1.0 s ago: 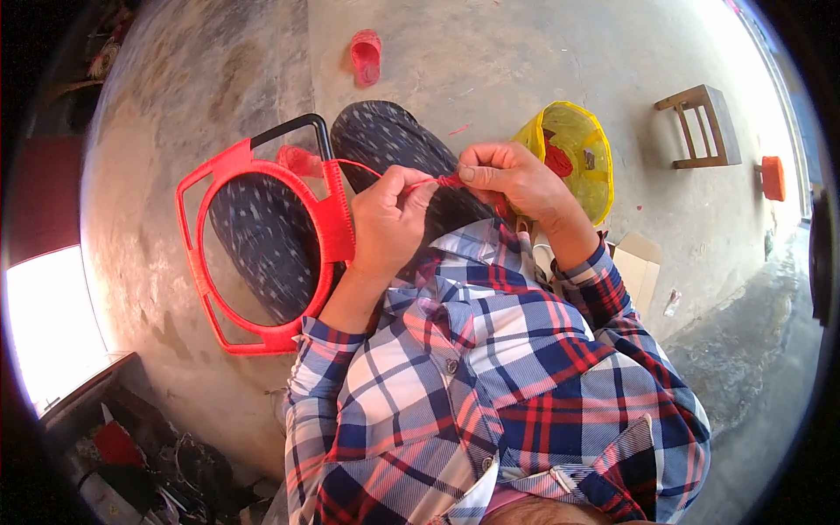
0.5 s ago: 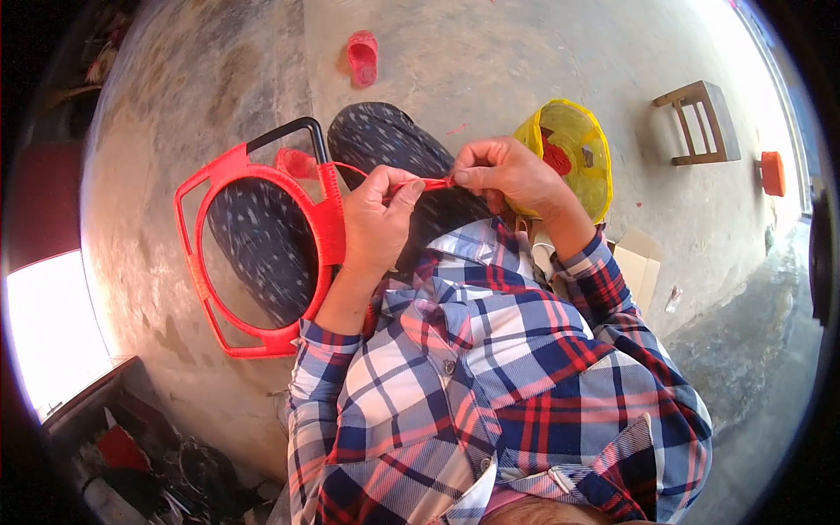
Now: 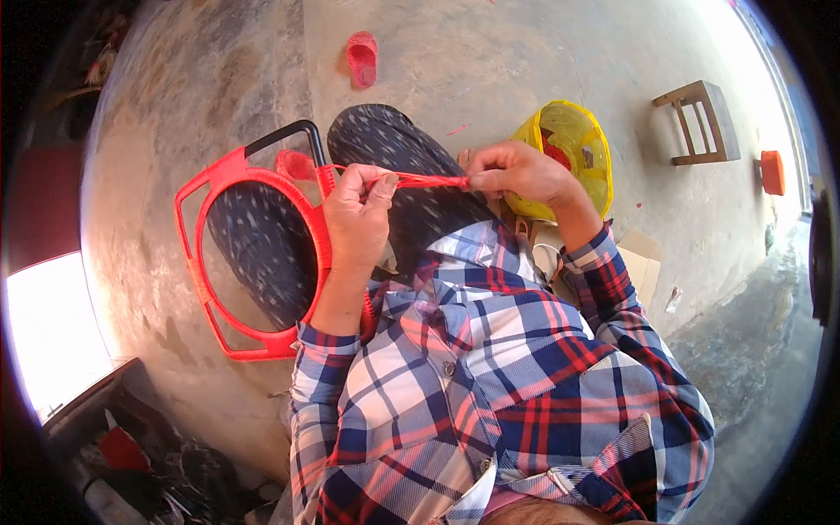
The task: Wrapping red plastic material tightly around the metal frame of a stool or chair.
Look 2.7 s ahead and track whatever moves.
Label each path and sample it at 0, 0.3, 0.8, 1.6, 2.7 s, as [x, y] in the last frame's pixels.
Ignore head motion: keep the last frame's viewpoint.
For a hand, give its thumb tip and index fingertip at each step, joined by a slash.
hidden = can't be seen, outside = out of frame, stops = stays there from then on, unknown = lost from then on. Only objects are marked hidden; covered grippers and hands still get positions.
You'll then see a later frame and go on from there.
red plastic cord: [428, 181] [421, 182] [423, 182] [421, 167] [437, 166]
left hand: [395, 176]/[391, 180] [418, 182]/[413, 183] [396, 173]/[392, 176] [354, 163]/[350, 171] [367, 168]/[358, 173]
right hand: [473, 176]/[469, 186] [431, 192]/[419, 203] [458, 192]/[452, 208] [526, 150]/[529, 163] [552, 153]/[551, 156]

